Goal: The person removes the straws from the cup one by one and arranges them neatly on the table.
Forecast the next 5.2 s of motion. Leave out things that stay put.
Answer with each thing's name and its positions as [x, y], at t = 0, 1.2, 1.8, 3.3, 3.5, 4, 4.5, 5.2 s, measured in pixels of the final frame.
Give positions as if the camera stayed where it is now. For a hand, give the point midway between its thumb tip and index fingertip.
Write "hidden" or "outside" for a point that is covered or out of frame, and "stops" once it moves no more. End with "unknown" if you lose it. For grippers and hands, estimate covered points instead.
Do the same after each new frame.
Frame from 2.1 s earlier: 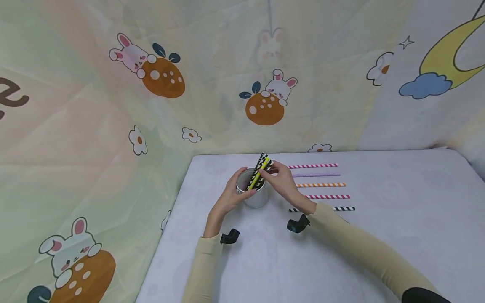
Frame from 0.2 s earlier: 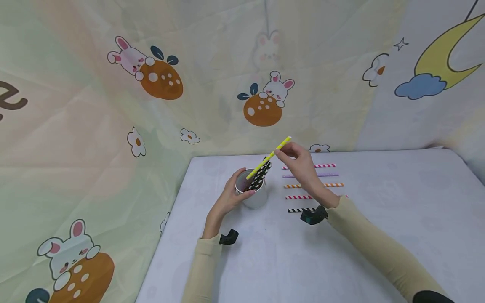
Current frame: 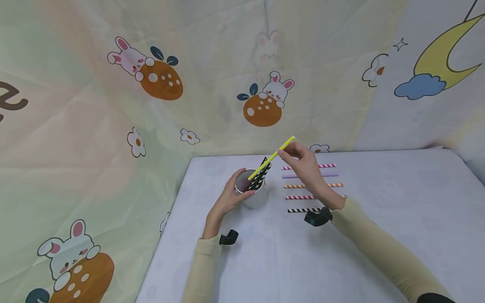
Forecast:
yellow straw: [271, 158] [304, 171] [314, 203] [324, 222] stops
right hand: [281, 151] [309, 165] [308, 201] [308, 221] [308, 221] [309, 223] [308, 221] [295, 204]

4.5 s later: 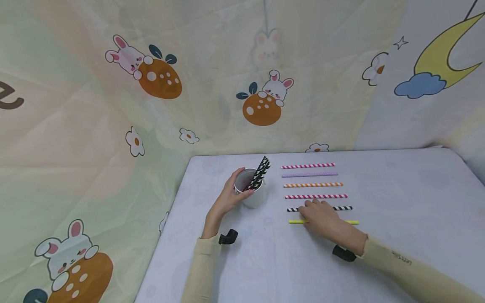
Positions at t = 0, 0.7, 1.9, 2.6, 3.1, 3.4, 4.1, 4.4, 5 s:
right hand: [307, 221] [294, 204] [283, 174] [268, 176] [265, 177] [263, 177] [264, 175] [265, 173] [268, 168]

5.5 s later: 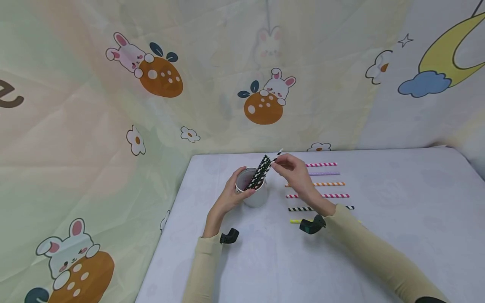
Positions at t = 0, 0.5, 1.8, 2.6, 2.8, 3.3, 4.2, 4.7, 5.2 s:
thin black-and-white striped straw: [268, 167] [274, 163] [313, 152] [335, 146] [346, 153] [362, 158] [368, 162] stops
right hand: [275, 163] [282, 157] [321, 149] [339, 149] [344, 153] [351, 156] [359, 160] stops

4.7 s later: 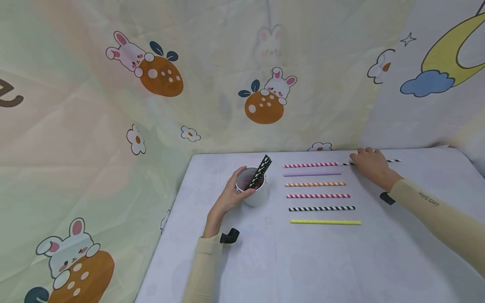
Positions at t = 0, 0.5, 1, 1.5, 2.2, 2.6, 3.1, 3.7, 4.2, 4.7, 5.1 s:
right hand: [360, 161] [361, 161] [362, 161] [362, 163] [345, 162] [334, 158] [316, 156] [294, 162] [276, 169] [266, 175] [265, 175]

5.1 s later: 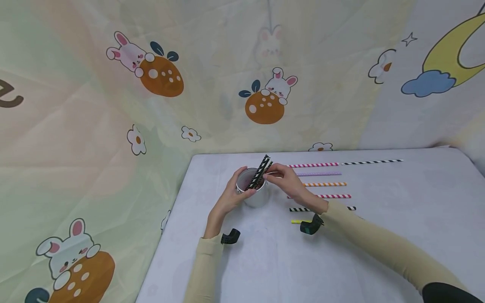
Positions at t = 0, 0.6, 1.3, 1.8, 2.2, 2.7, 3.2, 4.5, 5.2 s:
thin black dotted straw: [263, 175] [264, 175] [263, 173] [267, 168] [273, 164] [285, 156] [303, 150] [348, 158] [367, 161]
right hand: [266, 175] [265, 175] [267, 170] [273, 163] [280, 158] [294, 150] [315, 144] [350, 154] [358, 165]

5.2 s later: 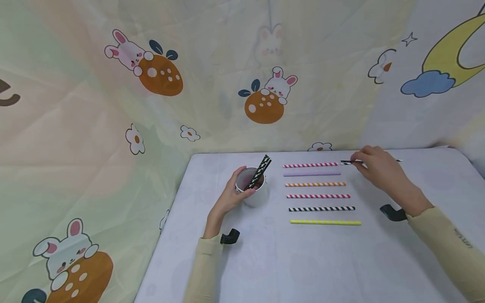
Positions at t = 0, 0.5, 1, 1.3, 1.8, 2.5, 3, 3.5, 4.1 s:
thin black dotted straw: [366, 161] [368, 168] [372, 169] stops
right hand: [358, 165] [360, 171] stops

